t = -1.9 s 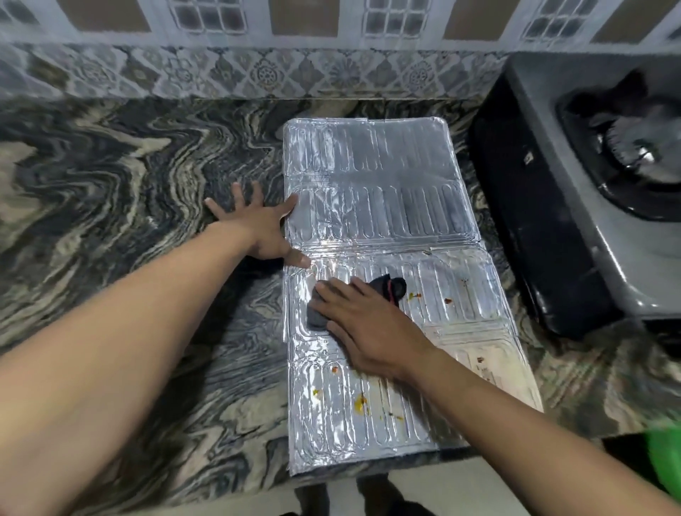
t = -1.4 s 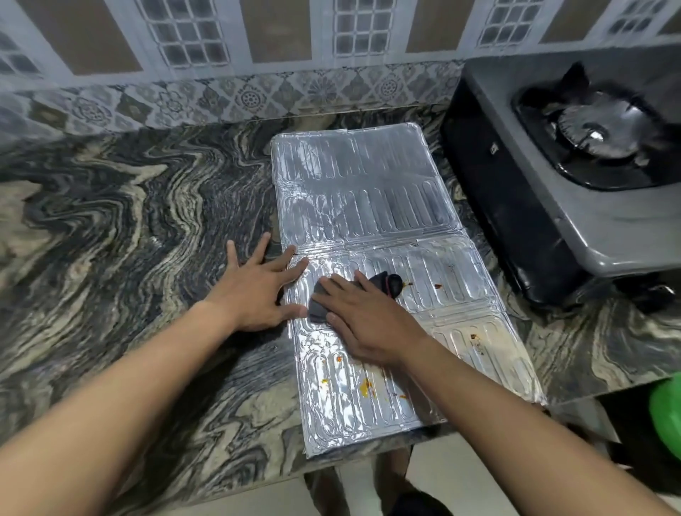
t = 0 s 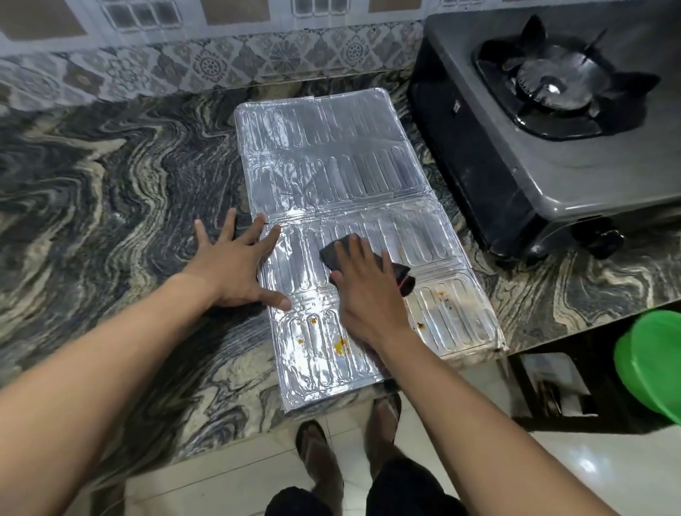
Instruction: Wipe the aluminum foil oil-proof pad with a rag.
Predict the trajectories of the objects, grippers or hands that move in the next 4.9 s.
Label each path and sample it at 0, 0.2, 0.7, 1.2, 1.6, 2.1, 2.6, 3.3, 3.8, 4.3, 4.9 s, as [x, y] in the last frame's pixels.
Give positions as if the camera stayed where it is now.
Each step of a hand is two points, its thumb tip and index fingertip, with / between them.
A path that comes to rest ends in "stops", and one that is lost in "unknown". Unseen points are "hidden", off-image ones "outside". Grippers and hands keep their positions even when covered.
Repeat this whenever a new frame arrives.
dark gray and red rag: [365, 264] [365, 264] [319, 280] [342, 310] [419, 259] [446, 266] [418, 327] [320, 316] [352, 345] [394, 335] [460, 300]
left hand: [295, 304]/[281, 222] [287, 324]/[275, 237] [282, 332]/[271, 242] [282, 332]/[270, 241] [287, 334]/[272, 242] [300, 386]/[279, 272] [300, 389]/[281, 274] [279, 392]/[260, 273] [278, 390]/[260, 271] [306, 395]/[272, 281] [304, 403]/[275, 284]
right hand: [340, 275]/[343, 239] [342, 276]/[343, 238] [297, 299]/[283, 268] [329, 324]/[311, 293] [404, 263]/[401, 235] [431, 271]/[432, 239] [398, 353]/[400, 294] [307, 338]/[280, 301] [344, 372]/[309, 354] [390, 359]/[352, 328] [458, 318]/[443, 270]

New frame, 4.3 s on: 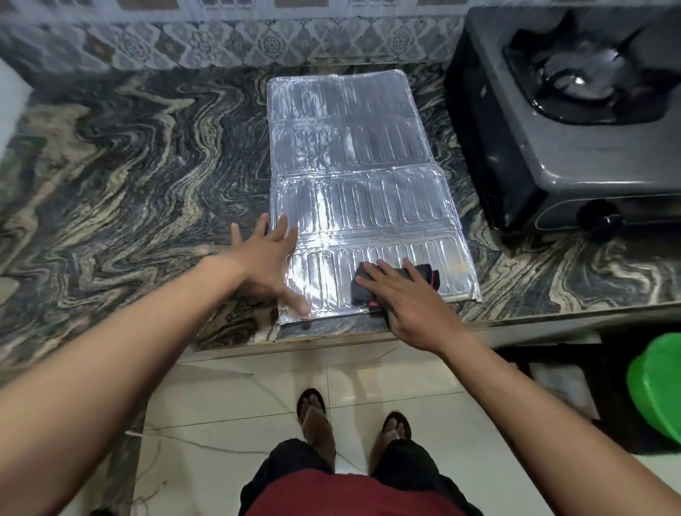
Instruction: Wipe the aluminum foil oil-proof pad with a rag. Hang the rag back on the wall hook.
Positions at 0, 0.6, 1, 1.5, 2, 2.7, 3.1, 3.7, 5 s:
dark gray and red rag: [394, 283] [460, 264] [389, 270] [365, 290] [421, 270] [423, 264] [424, 232] outside outside
left hand: [309, 312]/[297, 223] [307, 320]/[299, 226] [306, 319]/[300, 227] [306, 318]/[301, 225] [307, 317]/[300, 220] [419, 248]/[415, 238] [436, 209]/[419, 216] outside outside
right hand: [387, 303]/[358, 271] [456, 280]/[449, 235] [378, 286]/[374, 234] [347, 302]/[336, 275] [421, 275]/[413, 256] [441, 238]/[434, 238] [457, 206]/[459, 191] outside outside

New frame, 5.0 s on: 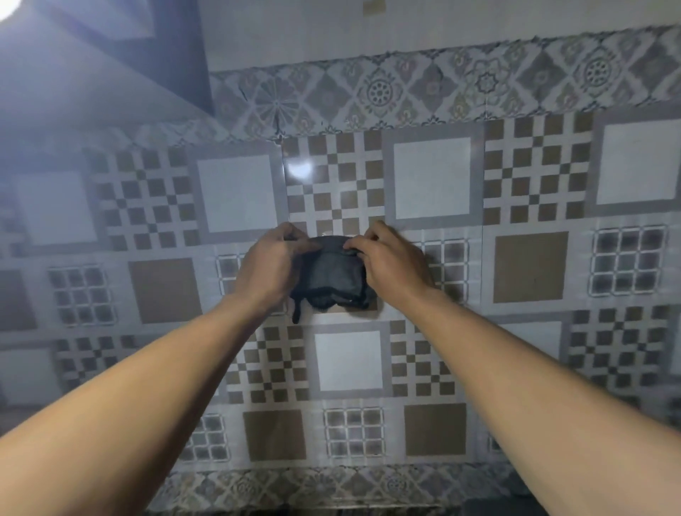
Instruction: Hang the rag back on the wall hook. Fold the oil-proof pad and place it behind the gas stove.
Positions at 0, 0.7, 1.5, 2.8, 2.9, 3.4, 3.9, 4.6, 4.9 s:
left hand: [313, 276]/[306, 267] [309, 275]/[316, 254] outside outside outside outside outside outside/[257, 468] [282, 488]/outside
right hand: [362, 258]/[348, 244] [363, 266]/[349, 239] outside/[261, 444] outside outside [282, 507]/outside [309, 486]/[310, 492] [321, 454]/[324, 464] [332, 436]/[332, 448]

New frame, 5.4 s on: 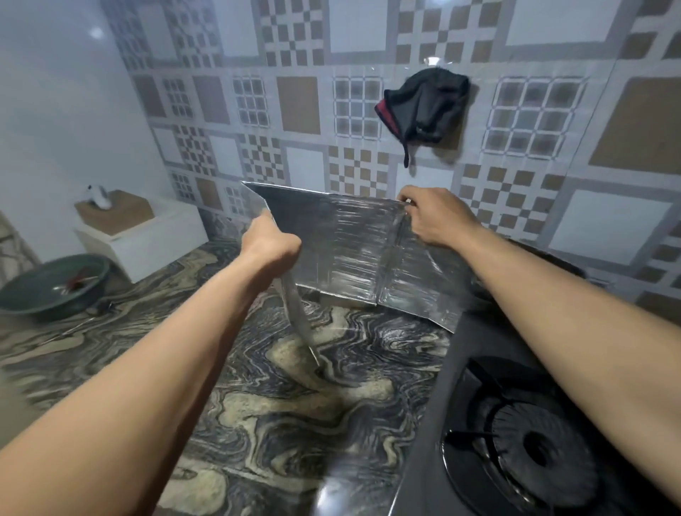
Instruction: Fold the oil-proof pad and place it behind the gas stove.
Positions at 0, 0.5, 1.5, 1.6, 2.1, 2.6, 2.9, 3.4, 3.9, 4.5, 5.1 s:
silver aluminum foil splatter guard: [367, 253] [412, 229] [473, 287] [495, 286] [591, 297] [610, 299] [666, 308] [632, 303] [666, 306] [631, 309] [621, 300]
left hand: [286, 249]/[280, 222] [303, 244]/[322, 204] [321, 304]/[365, 260] [344, 307]/[395, 260] [467, 296]/[494, 262] [454, 305]/[466, 250] [460, 294]/[482, 249] [452, 304]/[471, 292] [473, 301]/[478, 290] [470, 291]/[474, 272] [468, 279]/[464, 278]
right hand: [416, 204]/[399, 205] [460, 178]/[443, 176] [520, 224]/[509, 225] [541, 234]/[530, 230] [674, 267]/[662, 268] [606, 244]/[594, 238] outside/[660, 259] [613, 245]/[576, 226] [669, 250]/[636, 227] [539, 242]/[514, 208] [476, 243]/[472, 236]

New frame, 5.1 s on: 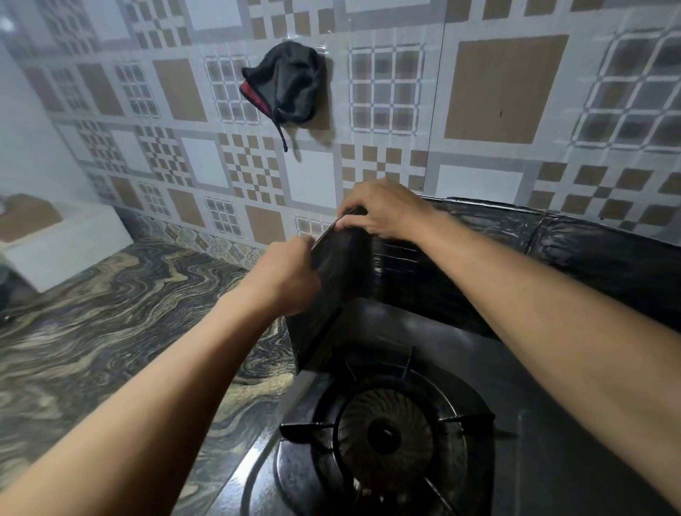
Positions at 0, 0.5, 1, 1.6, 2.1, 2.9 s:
silver aluminum foil splatter guard: [436, 275] [430, 274] [422, 277] [449, 276] [466, 274] [467, 268]
left hand: [319, 264]/[316, 262] [306, 276]/[307, 260] [304, 282]/[306, 261] [329, 260]/[315, 241] [322, 256]/[322, 248] [337, 239]/[333, 239]
right hand: [337, 226]/[339, 219] [345, 235]/[348, 208] [336, 231]/[336, 209] [407, 217]/[396, 186] [478, 213]/[464, 195] [504, 262]/[487, 227]

